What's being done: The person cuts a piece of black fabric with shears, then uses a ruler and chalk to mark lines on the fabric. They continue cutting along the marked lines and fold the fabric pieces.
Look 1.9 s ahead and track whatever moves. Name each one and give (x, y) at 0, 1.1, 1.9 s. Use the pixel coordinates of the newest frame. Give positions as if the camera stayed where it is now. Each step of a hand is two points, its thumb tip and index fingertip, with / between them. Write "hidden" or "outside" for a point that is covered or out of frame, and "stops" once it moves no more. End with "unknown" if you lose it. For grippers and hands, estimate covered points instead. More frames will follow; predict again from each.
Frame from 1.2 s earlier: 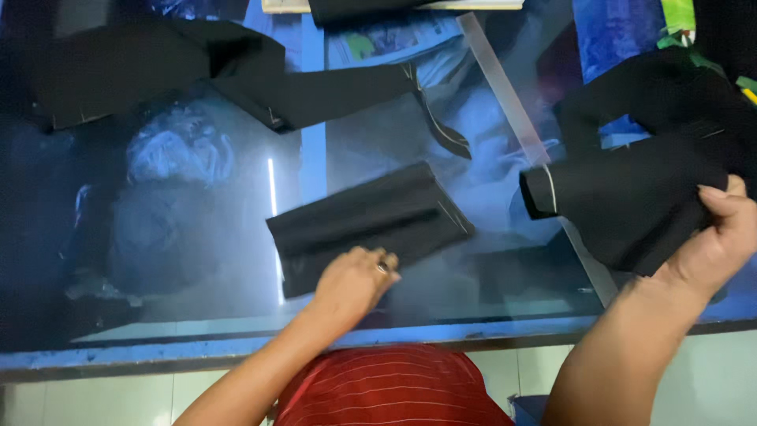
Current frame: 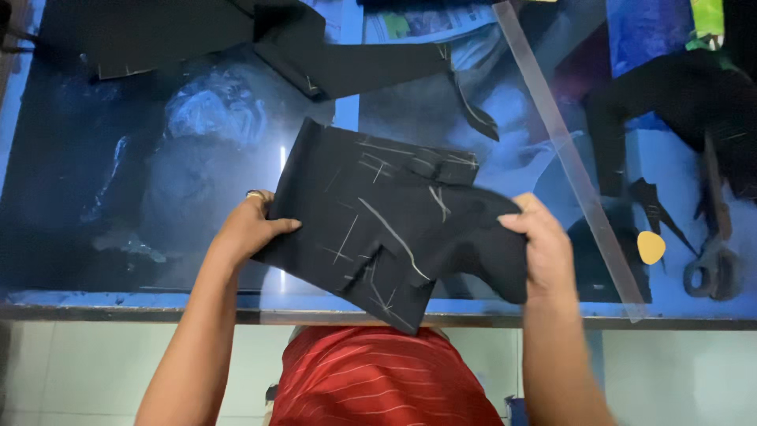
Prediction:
rectangular black fabric piece with chalk marks: (355, 219) (356, 208) (418, 215)
small black fabric piece with curved chalk line: (455, 234) (400, 239) hidden
left hand: (298, 227)/(282, 214) (286, 185)/(278, 195) (436, 248)/(431, 221)
right hand: (501, 227)/(501, 216) (419, 227)/(415, 195) (461, 211)/(427, 212)

